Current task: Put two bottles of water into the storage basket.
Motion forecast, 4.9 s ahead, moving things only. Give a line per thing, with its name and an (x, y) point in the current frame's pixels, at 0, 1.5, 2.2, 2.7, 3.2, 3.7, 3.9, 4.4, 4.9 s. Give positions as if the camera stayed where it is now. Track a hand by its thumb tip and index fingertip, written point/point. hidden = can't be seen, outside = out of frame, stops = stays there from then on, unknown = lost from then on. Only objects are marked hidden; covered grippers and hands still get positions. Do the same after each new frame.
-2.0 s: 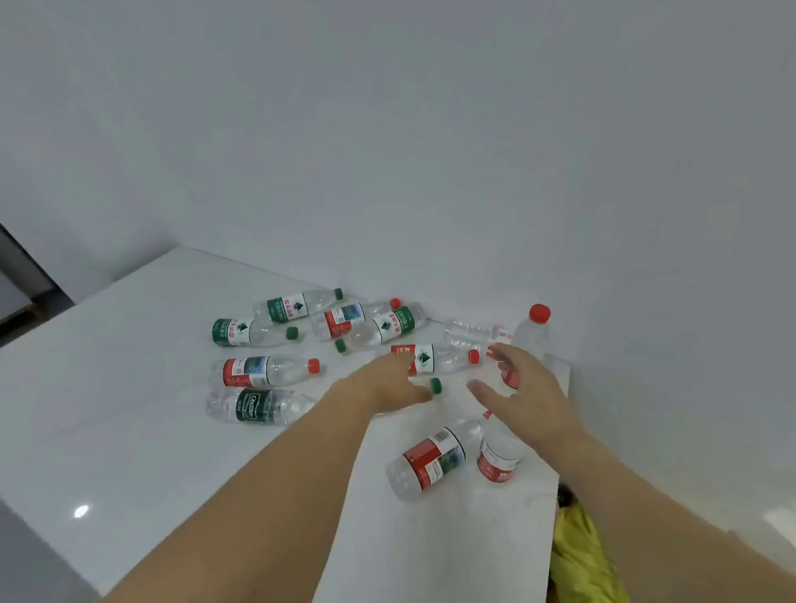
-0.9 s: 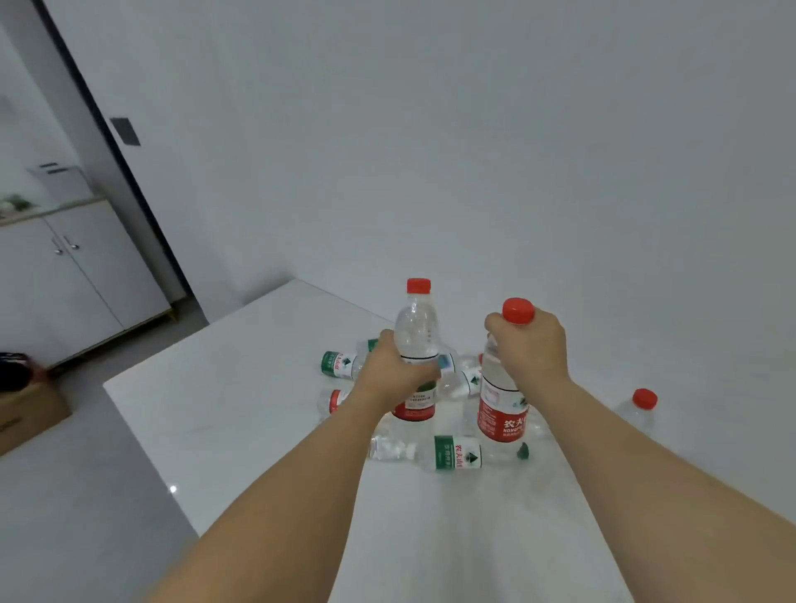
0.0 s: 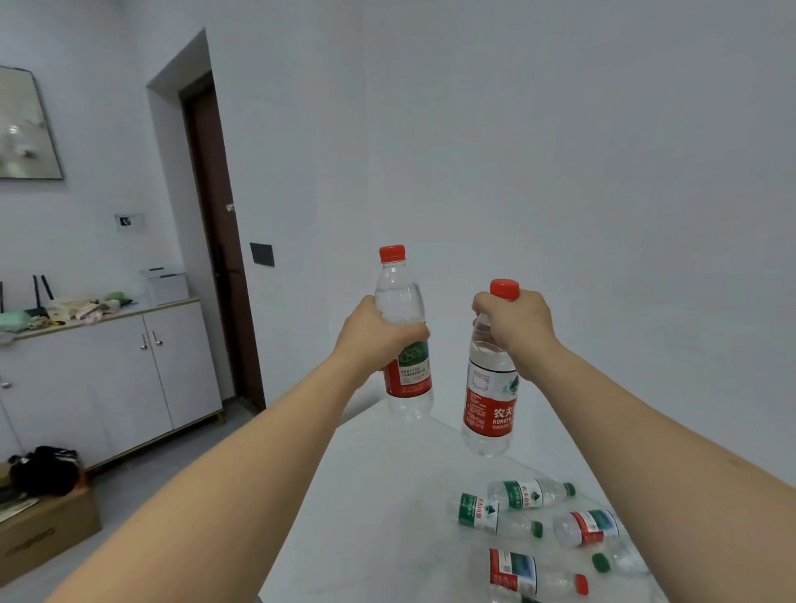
red-capped water bottle with green picture label: (403, 333) (100, 266) (94, 250) (125, 243) (128, 240) (138, 243) (146, 250) (153, 266) (160, 272)
red-capped water bottle with red and white label: (493, 370) (150, 281) (131, 263) (156, 252) (153, 249) (158, 246) (165, 251) (169, 267) (172, 270)
left hand: (427, 330)/(406, 314) (128, 272)/(115, 261) (114, 255)/(105, 247) (139, 247)/(129, 241) (139, 243)/(131, 238) (146, 245)/(140, 241) (154, 252)/(148, 248) (158, 266)/(154, 263) (165, 272)/(160, 268)
right hand: (477, 305)/(479, 315) (162, 259)/(170, 261) (144, 248)/(154, 254) (160, 240)/(165, 244) (158, 241)/(160, 242) (159, 233)/(164, 236) (164, 239)/(172, 241) (163, 261)/(166, 260) (167, 262)/(171, 262)

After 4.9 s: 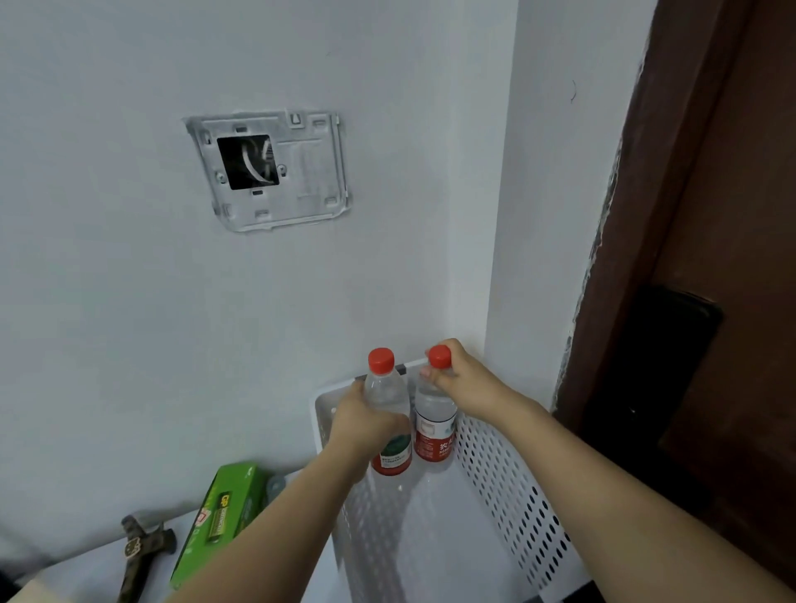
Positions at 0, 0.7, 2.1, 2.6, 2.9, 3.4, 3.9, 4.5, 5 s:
red-capped water bottle with green picture label: (388, 416) (391, 421) (391, 475) stops
red-capped water bottle with red and white label: (437, 410) (433, 412) (432, 442) stops

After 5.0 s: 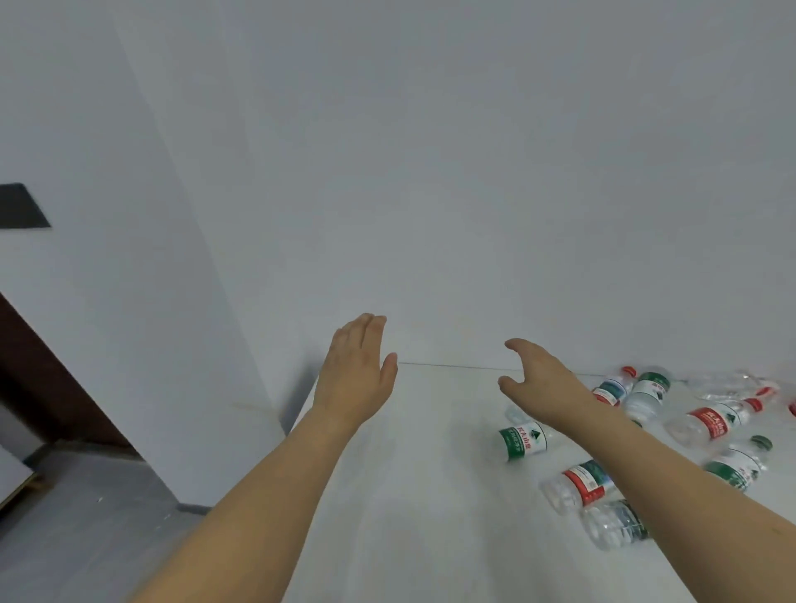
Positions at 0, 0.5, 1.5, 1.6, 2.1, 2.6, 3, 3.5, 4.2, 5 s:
green-capped water bottle with green and white label: (532, 439) (532, 439) (535, 446) (535, 446) (554, 386) (501, 358) (248, 405) (6, 406) outside outside
red-capped water bottle with blue picture label: (593, 480) (593, 480) (582, 483) (584, 484) (629, 404) (626, 363) (388, 393) (146, 386) outside outside
left hand: (389, 355)/(378, 321) (488, 376)/(467, 343) (561, 457)/(538, 428) (562, 455)/(537, 426) (575, 377)/(537, 355) (533, 332)/(470, 316) (271, 343)/(217, 340) outside outside outside
right hand: (501, 376)/(507, 340) (626, 409)/(634, 402) (594, 446)/(592, 460) (598, 443)/(595, 458) (634, 356)/(637, 368) (597, 298)/(612, 316) (358, 308)/(375, 328) (117, 313)/(135, 329) outside outside

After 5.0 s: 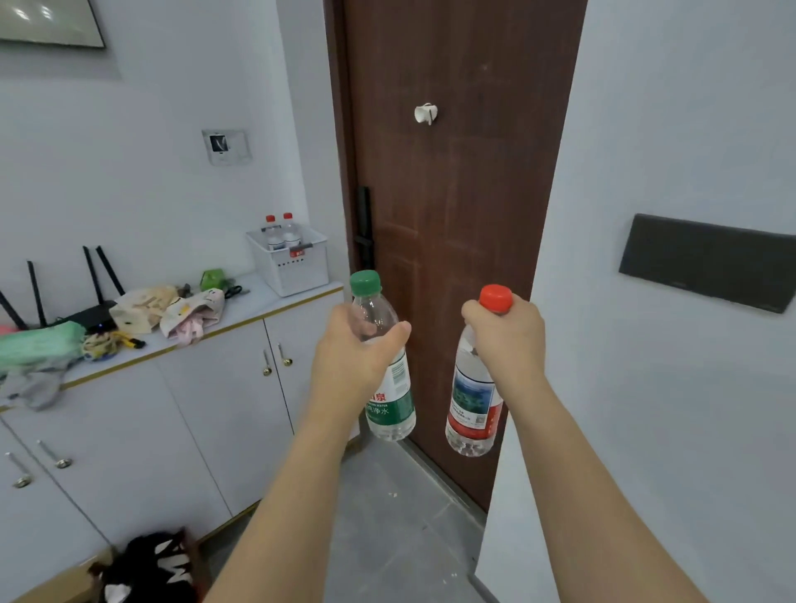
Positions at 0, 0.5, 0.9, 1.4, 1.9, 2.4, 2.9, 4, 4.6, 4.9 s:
green-capped water bottle with green and white label: (382, 357) (344, 286) (298, 256) (275, 236) (278, 209) (275, 225) (284, 250) stops
red-capped water bottle with blue picture label: (480, 373) (412, 292) (350, 257) (313, 235) (307, 200) (298, 215) (299, 234) (297, 240) stops
left hand: (405, 322)/(377, 318) (356, 252)/(335, 252) (303, 224)/(288, 226) (277, 207)/(267, 213) (279, 182)/(270, 191) (279, 204)/(269, 206) (286, 235)/(283, 229) (287, 228)/(275, 217) (335, 204)/(334, 190) (354, 206)/(356, 191)
right hand: (473, 303)/(477, 321) (405, 244)/(408, 255) (346, 220)/(347, 229) (308, 205)/(309, 210) (298, 175)/(303, 183) (287, 192)/(292, 194) (288, 216)/(293, 214) (301, 213)/(306, 204) (362, 204)/(371, 192) (379, 212)/(391, 197)

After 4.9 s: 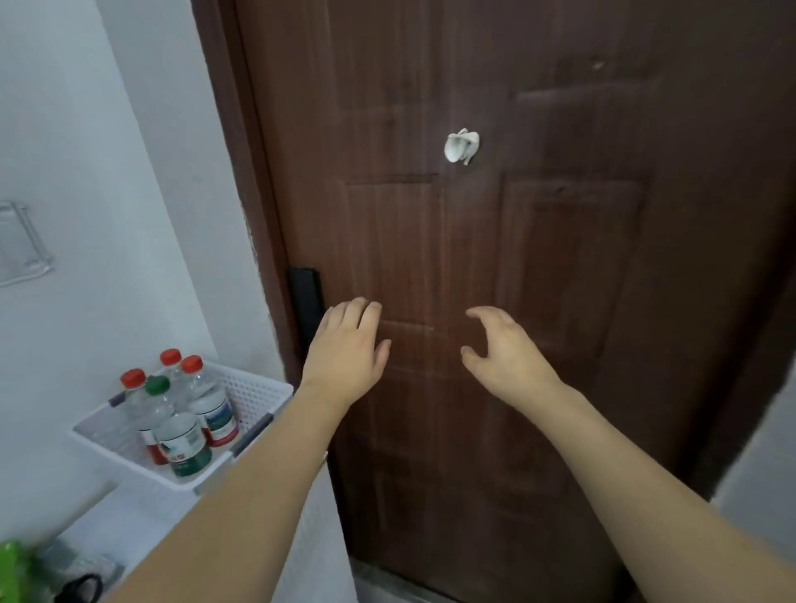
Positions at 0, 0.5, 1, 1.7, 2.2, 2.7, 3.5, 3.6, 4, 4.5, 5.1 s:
left hand: (387, 339)/(375, 305) (662, 405)/(640, 352) outside outside unknown
right hand: (463, 347)/(467, 309) outside outside unknown

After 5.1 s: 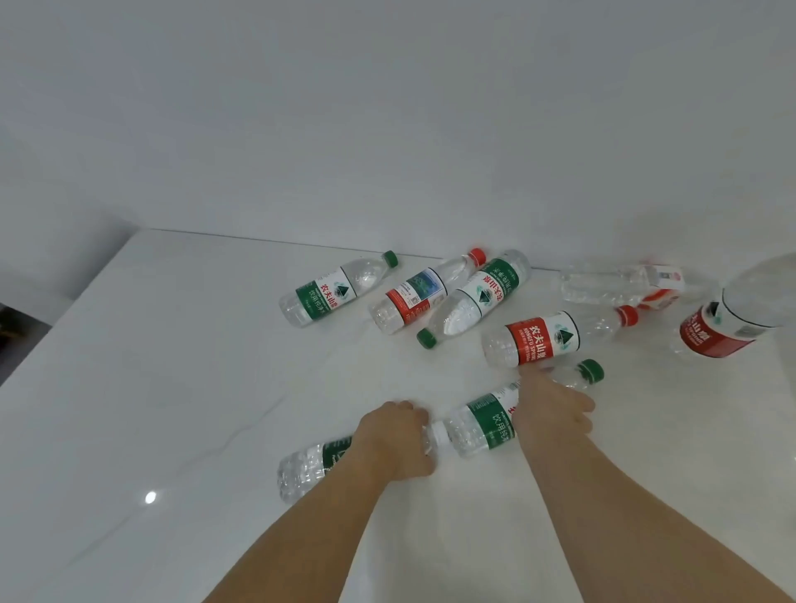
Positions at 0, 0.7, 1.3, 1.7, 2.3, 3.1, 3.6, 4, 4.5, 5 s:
white-capped water bottle with dark green label: (354, 458) (352, 460) (144, 517) outside outside outside outside outside outside outside
green-capped water bottle with green and white label: (516, 408) (545, 416) (342, 546) hidden outside outside outside outside outside outside
left hand: (431, 451)/(425, 426) (428, 448)/(421, 426) outside unknown
right hand: (536, 377)/(563, 405) (555, 368)/(600, 384) (273, 240)/(355, 232) unknown

